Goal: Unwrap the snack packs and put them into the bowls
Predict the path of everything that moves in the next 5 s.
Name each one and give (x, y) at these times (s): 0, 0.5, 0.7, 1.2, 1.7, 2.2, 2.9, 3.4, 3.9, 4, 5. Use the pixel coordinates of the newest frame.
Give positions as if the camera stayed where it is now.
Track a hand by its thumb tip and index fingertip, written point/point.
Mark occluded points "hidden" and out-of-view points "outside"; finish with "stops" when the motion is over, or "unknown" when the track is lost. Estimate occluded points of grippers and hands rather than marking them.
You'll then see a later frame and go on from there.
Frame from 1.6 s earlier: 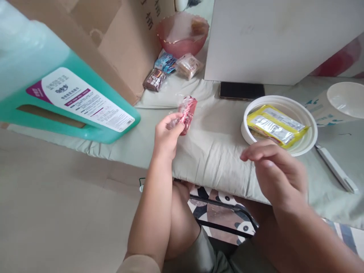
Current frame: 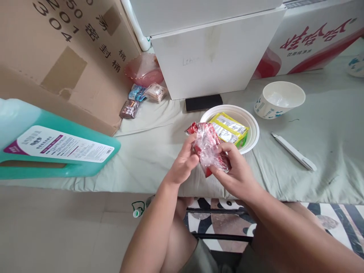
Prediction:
bunch of red snack packs: (208, 148) (207, 155) (223, 166) (233, 169) (234, 168) (223, 155) (197, 151) (185, 146) (201, 152) (204, 155) (170, 144)
clear plastic wrap sheet: (208, 147) (210, 154) (228, 165) (237, 168) (238, 166) (226, 154) (198, 148) (186, 144) (202, 150) (206, 151) (171, 145)
white utility knife: (295, 152) (295, 152) (295, 152) (295, 152) (295, 152) (295, 152) (295, 152) (293, 147) (223, 176) (221, 172) (278, 132)
left hand: (201, 160)/(200, 135) (213, 169)/(200, 135) (228, 186)/(212, 136) (235, 192)/(237, 171) (237, 183)/(236, 153) (224, 161)/(218, 138) (201, 144)/(197, 138) (184, 136)/(184, 133) (201, 144)/(202, 148) (208, 148)/(208, 151) (155, 133)/(164, 129)
right hand: (213, 165)/(214, 155) (226, 164)/(231, 145) (237, 169)/(240, 137) (236, 167)/(227, 147) (248, 156)/(230, 146) (237, 163)/(227, 153) (269, 150)/(261, 144) (289, 147)/(291, 146) (221, 173)/(218, 187) (218, 171)/(216, 185) (272, 144)/(267, 135)

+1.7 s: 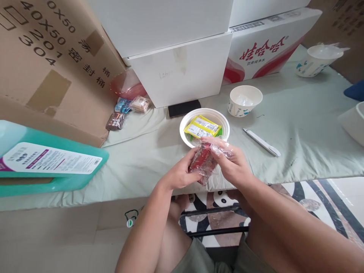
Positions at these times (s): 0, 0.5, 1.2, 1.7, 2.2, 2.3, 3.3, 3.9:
bunch of red snack packs: (204, 161) (196, 152) (177, 151) (166, 148) (179, 152) (181, 154) (153, 148) (171, 151)
clear plastic wrap sheet: (207, 159) (197, 150) (177, 149) (166, 147) (180, 150) (183, 150) (154, 148) (170, 148)
white utility knife: (262, 143) (262, 143) (262, 143) (258, 139) (195, 168) (193, 166) (237, 128) (251, 139)
left hand: (208, 173)/(209, 149) (196, 156)/(193, 138) (178, 145)/(177, 141) (163, 139)/(165, 137) (177, 145)/(181, 148) (182, 147)/(186, 150) (137, 139)/(147, 135) (174, 153)/(173, 140)
right hand: (209, 148)/(198, 143) (206, 156)/(195, 148) (232, 143)/(226, 139) (256, 139)/(258, 138) (191, 166)/(193, 179) (188, 164)/(191, 178) (234, 138)/(230, 131) (216, 151)/(214, 138)

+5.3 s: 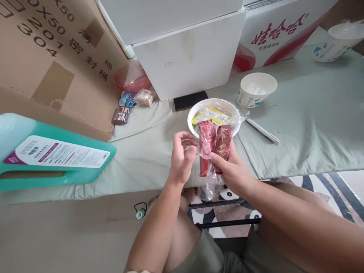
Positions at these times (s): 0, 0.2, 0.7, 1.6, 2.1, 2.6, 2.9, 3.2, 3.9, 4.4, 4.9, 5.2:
bunch of red snack packs: (214, 147) (214, 147) (249, 136) (257, 122) (260, 93) (208, 116) (205, 120) (207, 119) (212, 119) (214, 116) stops
clear plastic wrap sheet: (212, 152) (207, 154) (224, 152) (181, 126) (160, 138) (148, 145) (149, 143) (151, 141) (153, 142) (153, 143) (152, 146) (151, 146)
left hand: (197, 144)/(194, 137) (206, 144)/(202, 151) (223, 95)/(222, 103) (135, 66)/(137, 86) (122, 131)/(126, 141) (113, 134)/(118, 143) (112, 131)/(118, 141) (116, 130)/(120, 141) (118, 130)/(122, 140) (115, 130)/(120, 139) stops
right hand: (208, 153)/(213, 135) (208, 151)/(213, 136) (249, 120)/(226, 127) (252, 118)/(237, 113) (237, 101)/(241, 98) (208, 129)/(209, 106) (217, 128)/(207, 112) (213, 129)/(207, 118) (224, 114)/(217, 104) (229, 103)/(221, 104) (227, 107)/(220, 101) (214, 126)/(208, 124)

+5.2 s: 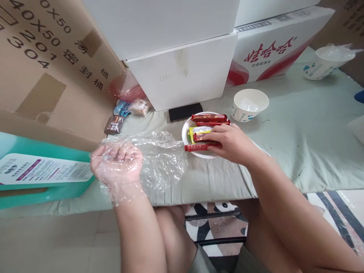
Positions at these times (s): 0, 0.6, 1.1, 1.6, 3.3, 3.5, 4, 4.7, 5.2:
clear plastic wrap sheet: (142, 163) (141, 163) (141, 163) (138, 163) hidden (179, 172) (196, 156) (197, 144) (187, 153)
left hand: (103, 147)/(107, 156) (99, 149)/(104, 158) (96, 150)/(102, 157) (95, 150)/(100, 158) unknown
right hand: (207, 144)/(201, 141) (214, 144)/(215, 148) (211, 147)/(214, 152) (210, 144)/(213, 150) (179, 194)/(176, 164) (225, 147)/(228, 150) (237, 136)/(237, 137) (239, 146)/(251, 121) (236, 162)/(232, 145)

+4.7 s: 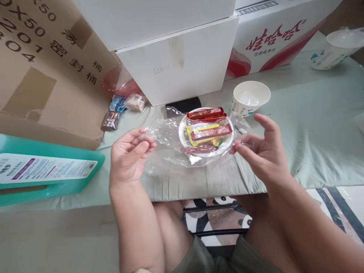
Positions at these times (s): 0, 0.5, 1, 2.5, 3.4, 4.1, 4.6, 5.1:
clear plastic wrap sheet: (191, 143) (179, 152) (204, 144) (207, 181) (257, 120) (239, 134) (261, 173) (243, 155)
left hand: (152, 141)/(148, 136) (130, 130)/(129, 142) (159, 149)/(158, 151) (190, 168)/(196, 156) (237, 145)/(218, 127) (231, 154)/(235, 152) (247, 159)/(241, 157) (243, 153)/(234, 148)
right hand: (235, 145)/(248, 118) (231, 161)/(228, 143) (258, 143)/(261, 133) (224, 166)/(227, 134) (262, 139)/(259, 151) (259, 146)/(257, 139) (278, 137)/(274, 137) (264, 141)/(254, 144)

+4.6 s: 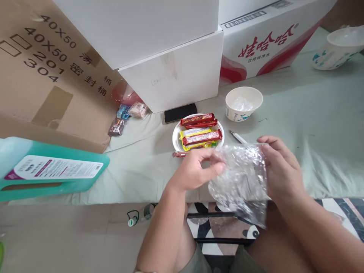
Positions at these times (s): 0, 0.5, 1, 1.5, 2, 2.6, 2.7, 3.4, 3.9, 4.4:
clear plastic wrap sheet: (240, 180) (226, 162) (219, 151) (225, 152) (227, 159) (231, 154) (227, 155) (225, 145) (222, 167) (221, 173)
left hand: (225, 166)/(222, 164) (223, 160)/(219, 154) (215, 149)/(210, 151) (215, 151)/(206, 156) (219, 150)/(214, 145) (224, 154)/(220, 152) (222, 152)/(217, 150) (209, 151)/(212, 146) (212, 155)/(207, 147) (220, 172)/(218, 165)
right hand: (259, 144)/(257, 144) (245, 148)/(239, 151) (247, 145)/(247, 148) (246, 149)/(241, 152) (247, 151)/(246, 155) (239, 152)/(238, 154) (238, 152)/(235, 152) (235, 156)/(233, 142) (258, 150)/(254, 138) (221, 176)/(220, 172)

